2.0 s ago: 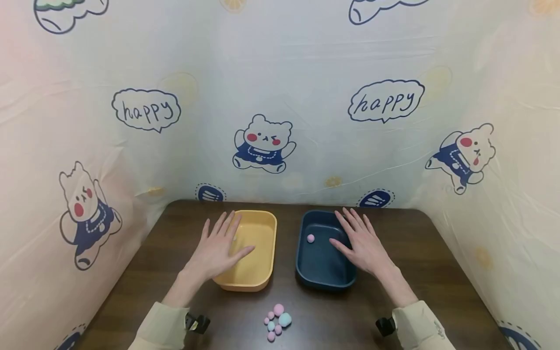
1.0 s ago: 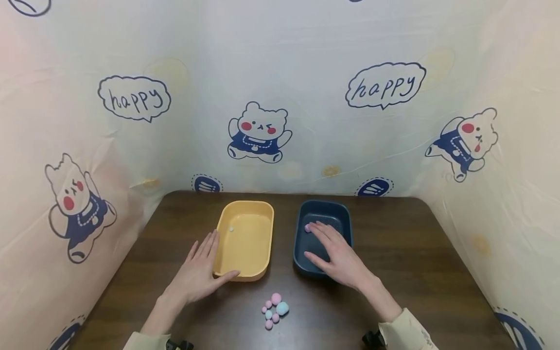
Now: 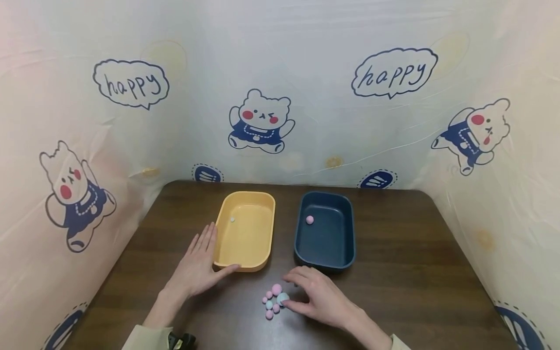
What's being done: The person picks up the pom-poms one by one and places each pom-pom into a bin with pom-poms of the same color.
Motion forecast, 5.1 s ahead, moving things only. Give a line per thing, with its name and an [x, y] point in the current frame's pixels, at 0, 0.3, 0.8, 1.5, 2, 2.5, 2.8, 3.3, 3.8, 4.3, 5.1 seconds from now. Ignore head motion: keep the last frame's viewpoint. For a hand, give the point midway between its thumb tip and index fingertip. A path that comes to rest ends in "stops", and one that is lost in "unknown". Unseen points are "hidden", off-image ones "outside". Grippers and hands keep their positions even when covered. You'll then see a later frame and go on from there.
large light blue pom-pom: [283, 298] [283, 298] [283, 298] [280, 299] [277, 276] [271, 241] [266, 234] [262, 228] [256, 230] [258, 254] [258, 254]
right hand: [273, 293] [276, 305] [275, 307] [270, 301] [266, 280] [260, 245] [256, 237] [252, 230] [245, 226] [242, 225] [246, 255]

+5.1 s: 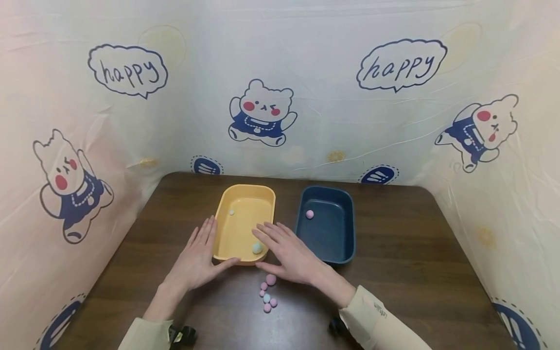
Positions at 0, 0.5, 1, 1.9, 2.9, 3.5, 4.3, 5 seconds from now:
small light blue pom-pom: [266, 297] [266, 297] [266, 297] [267, 298] [270, 279] [271, 255] [271, 237] [262, 225]
right hand: [246, 249] [248, 278] [256, 296] [256, 302] [260, 283] [262, 258] [260, 239] [252, 227]

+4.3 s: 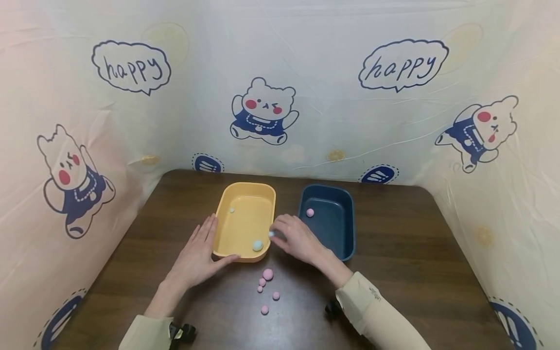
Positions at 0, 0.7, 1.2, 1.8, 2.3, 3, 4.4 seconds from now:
small light blue pom-pom: [271, 234] [263, 222] [258, 231] [261, 199] stops
right hand: [261, 236] [253, 225] [249, 221] [254, 223] [258, 235] [264, 257] [264, 291]

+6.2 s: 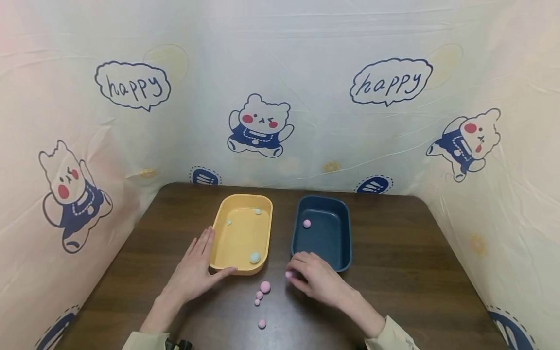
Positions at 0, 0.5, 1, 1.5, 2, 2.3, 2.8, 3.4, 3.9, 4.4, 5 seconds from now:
small pink pom-pom: [289, 274] [299, 260] [304, 251] [313, 240] [317, 235] [315, 233] [310, 243] [336, 250] stops
right hand: [279, 278] [288, 263] [295, 254] [304, 244] [307, 238] [307, 236] [300, 235] [271, 267] [260, 289] stops

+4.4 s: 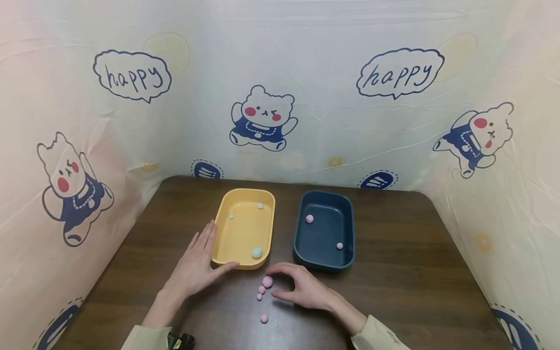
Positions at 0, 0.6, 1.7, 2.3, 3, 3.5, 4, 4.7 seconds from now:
large pink pom-pom: [267, 282] [267, 282] [271, 280] [277, 265] [300, 239] [307, 234] [307, 238] [303, 249]
right hand: [260, 285] [258, 283] [262, 282] [267, 268] [290, 243] [298, 236] [300, 231] [289, 240]

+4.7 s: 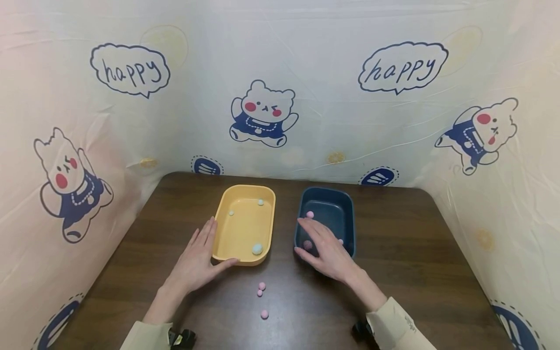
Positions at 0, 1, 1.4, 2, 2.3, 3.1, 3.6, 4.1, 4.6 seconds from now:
small pink pom-pom: [262, 286] [262, 286] [262, 286] [262, 286] [262, 287] [262, 286] [263, 284] [269, 272] [282, 255]
right hand: [289, 236] [262, 276] [256, 281] [252, 285] [251, 289] [252, 288] [254, 287] [260, 275] [272, 258]

